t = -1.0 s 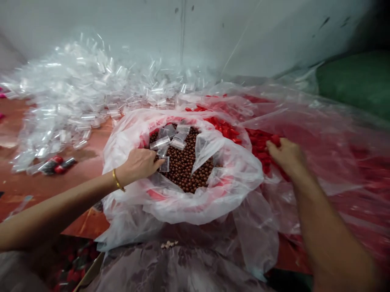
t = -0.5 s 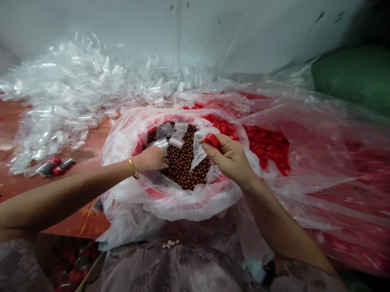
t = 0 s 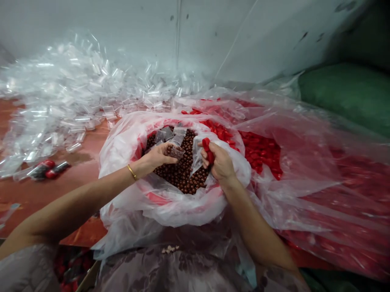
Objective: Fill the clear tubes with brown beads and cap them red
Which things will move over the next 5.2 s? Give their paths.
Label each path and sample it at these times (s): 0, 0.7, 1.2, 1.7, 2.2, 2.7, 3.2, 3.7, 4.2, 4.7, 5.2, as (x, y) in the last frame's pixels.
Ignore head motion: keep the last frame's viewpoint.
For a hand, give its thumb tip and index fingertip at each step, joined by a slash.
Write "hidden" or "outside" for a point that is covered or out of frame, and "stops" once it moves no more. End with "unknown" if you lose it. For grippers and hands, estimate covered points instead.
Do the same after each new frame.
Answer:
clear plastic tube: (175, 152) (173, 155) (174, 159) (182, 166) (179, 169) (76, 174) (65, 182) stops
red cap: (207, 145) (185, 148) (181, 153) (190, 164) (187, 168) (85, 171) (77, 176) stops
clear plastic tube: (158, 149) (158, 149) (158, 149) (158, 149) (158, 149) (158, 149) (160, 151) (160, 149) (166, 150) (171, 152) (169, 158)
red cap: hidden hidden hidden hidden hidden hidden (193, 136) (177, 139) (204, 125) (198, 131) (177, 153)
left hand: (181, 163)/(181, 153) (184, 164)/(180, 156) (183, 165)/(182, 161) (188, 174)/(183, 171) (186, 175)/(183, 171) (89, 171)/(81, 172) (156, 160)/(152, 154) (157, 158)/(151, 160) (173, 167)/(172, 168) (179, 162)/(177, 152) (179, 168)/(176, 159)
right hand: (207, 142)/(199, 146) (190, 148)/(183, 150) (184, 158)/(176, 151) (200, 132)/(178, 139) (193, 137)/(169, 134) (217, 138)/(219, 136) (184, 138)/(187, 134) (168, 137)/(178, 144) (196, 117)/(192, 125) (198, 126)/(198, 133) (180, 152)/(173, 151)

